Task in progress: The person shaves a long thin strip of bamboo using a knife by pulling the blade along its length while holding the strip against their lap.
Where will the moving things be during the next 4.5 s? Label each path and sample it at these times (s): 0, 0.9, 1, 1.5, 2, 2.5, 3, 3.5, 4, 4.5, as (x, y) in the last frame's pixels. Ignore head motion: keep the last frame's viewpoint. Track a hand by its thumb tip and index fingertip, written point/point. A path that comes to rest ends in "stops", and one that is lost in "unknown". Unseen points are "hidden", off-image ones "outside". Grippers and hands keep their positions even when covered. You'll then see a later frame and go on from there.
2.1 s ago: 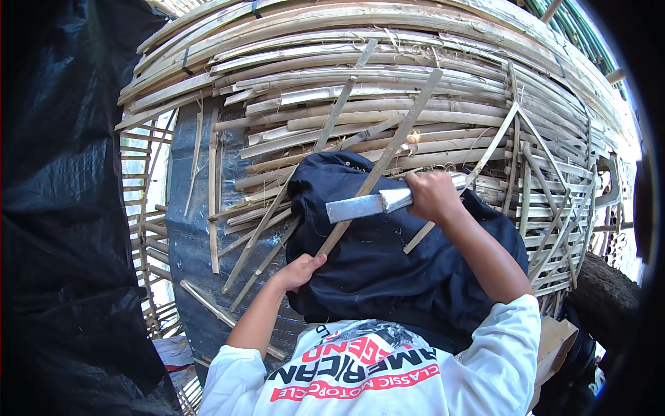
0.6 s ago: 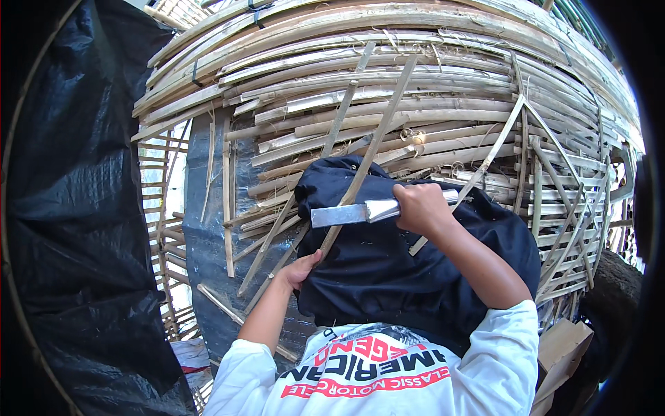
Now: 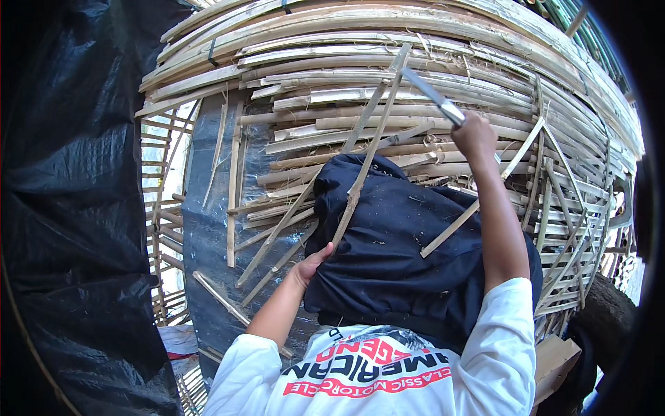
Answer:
long thin bamboo strip: (372, 151) (397, 163) (392, 169) (395, 168) (399, 161) (399, 171) (391, 171) (396, 170) (402, 167) (401, 159)
metal knife: (449, 109) (409, 173) (403, 189) (420, 193) (434, 175) (483, 139) (412, 202) (458, 116) (426, 183) (490, 71)
left hand: (329, 243)/(356, 253) (340, 256)/(352, 268) (342, 255)/(350, 267) (342, 260)/(346, 273) (344, 261)/(352, 275) (346, 267)/(344, 289) (345, 264)/(332, 279) (357, 255)/(348, 270) (354, 258)/(342, 278) (359, 251)/(347, 272)
right hand: (461, 123)/(464, 120) (429, 180)/(432, 169) (424, 194)/(427, 184) (444, 190)/(445, 182) (452, 172)/(456, 164) (492, 147)/(495, 139) (435, 212)/(436, 206) (480, 124)/(481, 121) (446, 187)/(450, 177) (497, 84)/(504, 84)

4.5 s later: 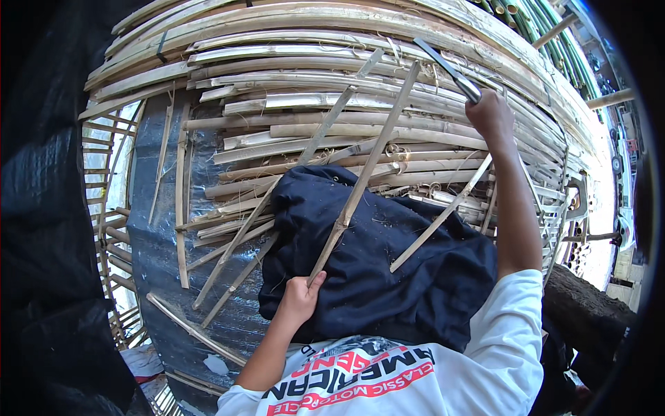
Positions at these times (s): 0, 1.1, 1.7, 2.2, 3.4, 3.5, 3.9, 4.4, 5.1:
long thin bamboo strip: (367, 173) (363, 172) (361, 170) (364, 172) (362, 172) (361, 172) (374, 189) (365, 207) (348, 193)
metal knife: (467, 87) (441, 95) (417, 149) (429, 150) (494, 97) (486, 122) (464, 248) (470, 257) (422, 199)
left hand: (326, 270)/(313, 290) (320, 269)/(302, 294) (312, 270)/(298, 294) (311, 270)/(299, 296) (314, 268)/(308, 294) (314, 265)/(310, 291) (305, 278)/(309, 270) (280, 276)/(267, 285) (300, 283)/(278, 292)
right hand: (473, 101)/(478, 101) (453, 115)/(457, 115) (432, 151)/(436, 148) (441, 157)/(446, 153) (494, 110)/(497, 112) (490, 132)/(492, 130) (451, 265)/(458, 266) (461, 268)/(458, 273) (435, 205)/(443, 199)

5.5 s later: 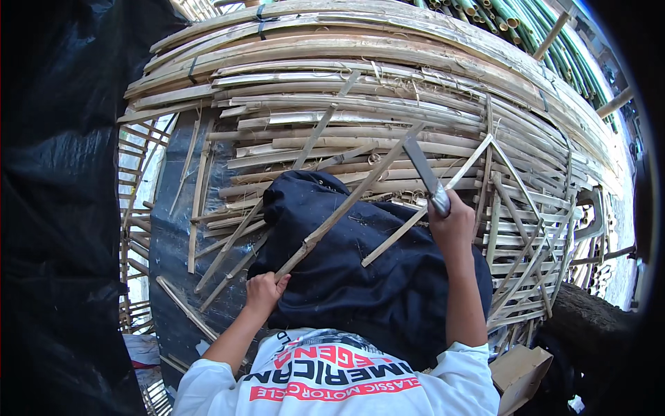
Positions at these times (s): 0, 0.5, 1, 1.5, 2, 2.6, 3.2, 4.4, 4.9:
long thin bamboo strip: (347, 205) (347, 209) (344, 201) (352, 189) (344, 218) (331, 269) (337, 221) (351, 209) (344, 211)
metal knife: (439, 198) (398, 186) (361, 229) (496, 142) (461, 244) (449, 288) (435, 273) (439, 192) (388, 195)
left hand: (292, 275)/(274, 285) (291, 274)/(275, 284) (297, 277)/(281, 289) (303, 269)/(288, 282) (299, 280)/(280, 277) (347, 311)/(371, 294) (294, 269)/(275, 262) (302, 273)/(287, 281) (303, 273)/(288, 283)
right hand: (432, 204)/(439, 199) (412, 195)/(418, 192) (376, 238)/(380, 229) (493, 151)/(499, 152) (448, 271)/(441, 274) (429, 311)/(425, 310) (412, 279)/(414, 289) (423, 195)/(443, 204) (375, 201)/(405, 204)

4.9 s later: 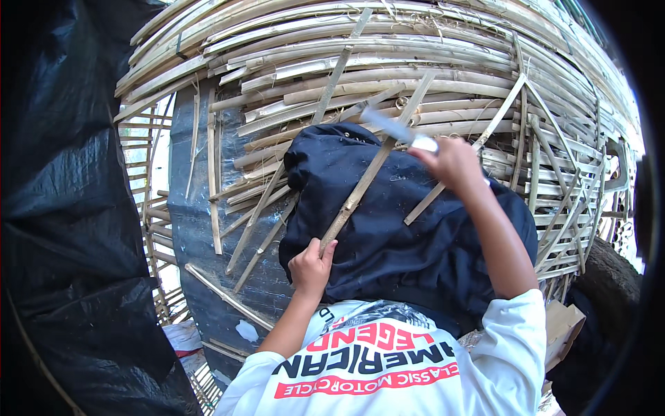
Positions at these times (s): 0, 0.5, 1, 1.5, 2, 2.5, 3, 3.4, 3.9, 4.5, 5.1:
long thin bamboo strip: (375, 165) (388, 157) (384, 162) (385, 164) (393, 164) (392, 165) (387, 169) (389, 170) (391, 166) (393, 167) (387, 163)
metal knife: (423, 144) (419, 178) (438, 174) (432, 165) (420, 193) (427, 200) (472, 146) (448, 170) (432, 178) (411, 217) (441, 187)
right hand: (411, 151)/(442, 152) (411, 191)/(427, 166) (441, 174)/(439, 184) (435, 162)/(432, 177) (427, 188)/(425, 204) (434, 203)/(432, 188) (476, 150)/(479, 140) (454, 177)/(455, 165) (437, 181)/(439, 168) (416, 224)/(418, 201) (438, 195)/(449, 176)

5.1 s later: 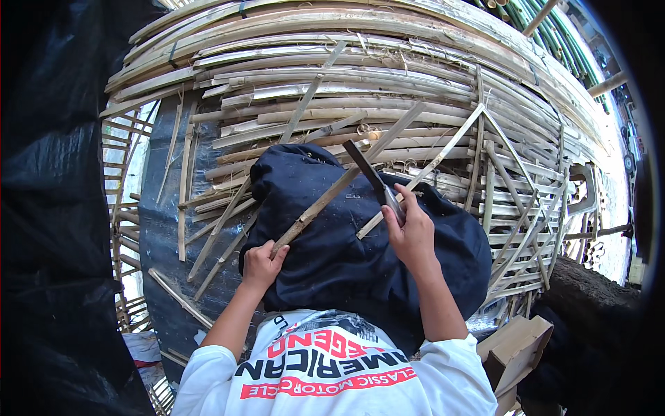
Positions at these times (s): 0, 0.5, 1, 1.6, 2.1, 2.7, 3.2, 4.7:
long thin bamboo strip: (343, 182) (335, 185) (337, 175) (332, 173) (331, 171) (333, 171) (333, 167) (331, 163)
metal knife: (390, 202) (390, 170) (394, 159) (402, 154) (379, 165) (407, 164) (420, 164) (421, 148)
left hand: (289, 246)/(272, 255) (287, 247)/(271, 257) (282, 239)/(277, 258) stops
right hand: (386, 208)/(397, 192) (401, 182)/(404, 174) (402, 173)/(410, 165) (413, 160)/(418, 151) (400, 169)/(398, 164) (425, 162)/(423, 157) (422, 175)/(428, 161) (431, 159)/(436, 155)

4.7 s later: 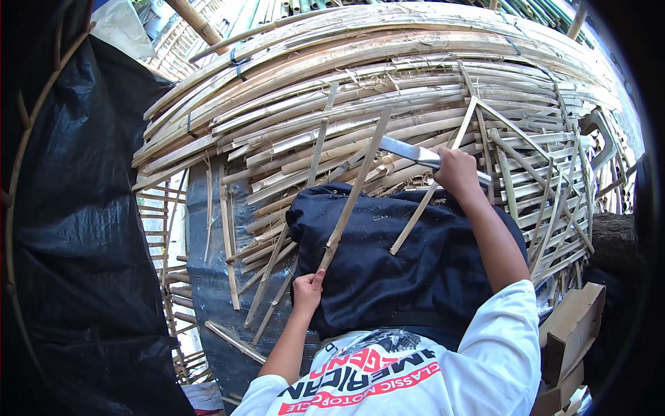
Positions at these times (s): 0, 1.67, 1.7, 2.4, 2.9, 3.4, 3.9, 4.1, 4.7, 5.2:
long thin bamboo strip: (354, 196) (354, 220) (353, 221) (354, 221) (350, 224) (355, 220) (272, 190) (253, 200) (370, 265) (398, 245)
metal knife: (428, 158) (388, 191) (383, 197) (408, 212) (413, 160) (443, 219) (457, 225) (463, 221) (480, 228) (491, 229)
left hand: (323, 269)/(319, 289) (330, 301)/(323, 306) (330, 301)/(323, 307) (327, 300)/(321, 307) (325, 299)/(318, 305) (327, 298)/(320, 303) (304, 274)/(314, 286) (294, 209)/(309, 199) (420, 247)/(421, 241) (371, 257)/(364, 219)
right hand: (440, 166)/(444, 160) (403, 201)/(406, 194) (401, 205)/(403, 197) (391, 223)/(405, 213) (427, 167)/(429, 166) (433, 226)/(443, 225) (442, 236)/(445, 228) (448, 230)/(453, 223) (458, 235)/(459, 225) (474, 222)/(475, 222)

